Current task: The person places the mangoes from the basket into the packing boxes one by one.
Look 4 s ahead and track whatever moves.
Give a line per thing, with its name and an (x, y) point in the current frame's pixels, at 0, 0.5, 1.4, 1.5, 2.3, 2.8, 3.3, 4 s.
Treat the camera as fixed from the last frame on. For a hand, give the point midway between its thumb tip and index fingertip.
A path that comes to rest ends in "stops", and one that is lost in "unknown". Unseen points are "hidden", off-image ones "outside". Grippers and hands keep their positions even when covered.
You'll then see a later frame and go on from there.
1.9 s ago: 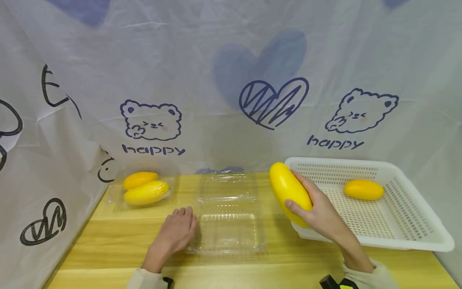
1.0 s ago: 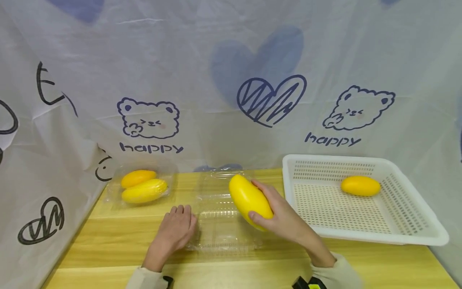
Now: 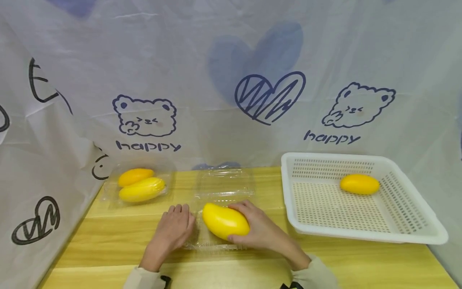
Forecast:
large yellow mango: (226, 222) (221, 229) stops
right hand: (226, 218) (224, 222) (222, 224) (222, 224) (227, 207) (254, 187) (281, 168) (309, 165)

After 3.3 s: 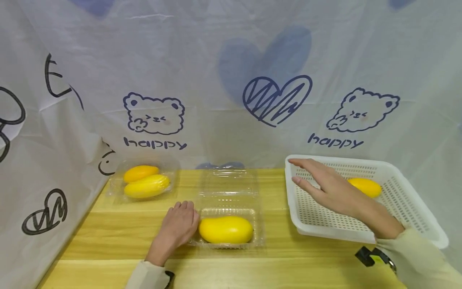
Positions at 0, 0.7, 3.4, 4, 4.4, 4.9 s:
small orange mango: (363, 188) (363, 188) (356, 187) (340, 173) (332, 172) (318, 175)
right hand: (286, 169) (313, 167) (340, 184) (326, 171) (317, 169) (307, 167)

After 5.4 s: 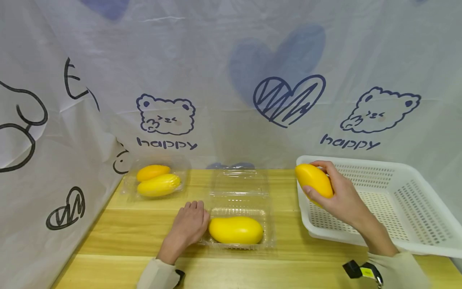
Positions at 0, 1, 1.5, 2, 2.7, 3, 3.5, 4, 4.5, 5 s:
small orange mango: (315, 183) (272, 182) (252, 192) (242, 203) (237, 207) (234, 208) (230, 211) stops
right hand: (302, 175) (263, 175) (250, 188) (242, 197) (238, 202) (234, 202) (232, 204) (237, 204) (258, 185) (266, 185)

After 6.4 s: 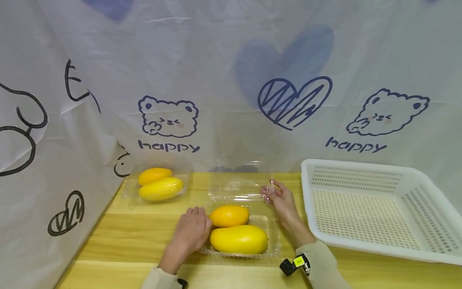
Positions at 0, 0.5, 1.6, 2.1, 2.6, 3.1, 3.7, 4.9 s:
large yellow mango: (239, 239) (239, 239) (241, 219) (241, 210) stops
small orange mango: (230, 216) (230, 216) (232, 199) (231, 193) stops
clear plastic clamshell box: (240, 213) (242, 209) (239, 206) (239, 200) stops
left hand: (205, 217) (207, 216) (209, 204) (210, 195) (206, 197) (203, 201) (203, 211) (203, 208)
right hand: (265, 183) (265, 179) (264, 179) (267, 188) (268, 193) (268, 197) (266, 201) (231, 222)

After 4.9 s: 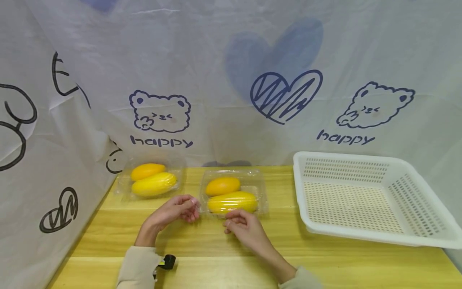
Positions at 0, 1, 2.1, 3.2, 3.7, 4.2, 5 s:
left hand: (198, 202) (200, 203) (200, 200) (199, 197) (197, 199) (204, 216) (254, 213)
right hand: (225, 215) (205, 209) (203, 206) (250, 181) (265, 180) (263, 186) (261, 191)

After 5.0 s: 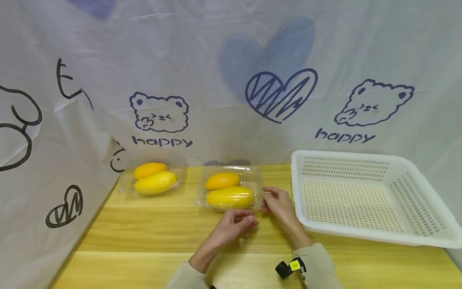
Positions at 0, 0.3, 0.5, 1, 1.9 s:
left hand: (251, 211) (254, 207) (254, 202) stops

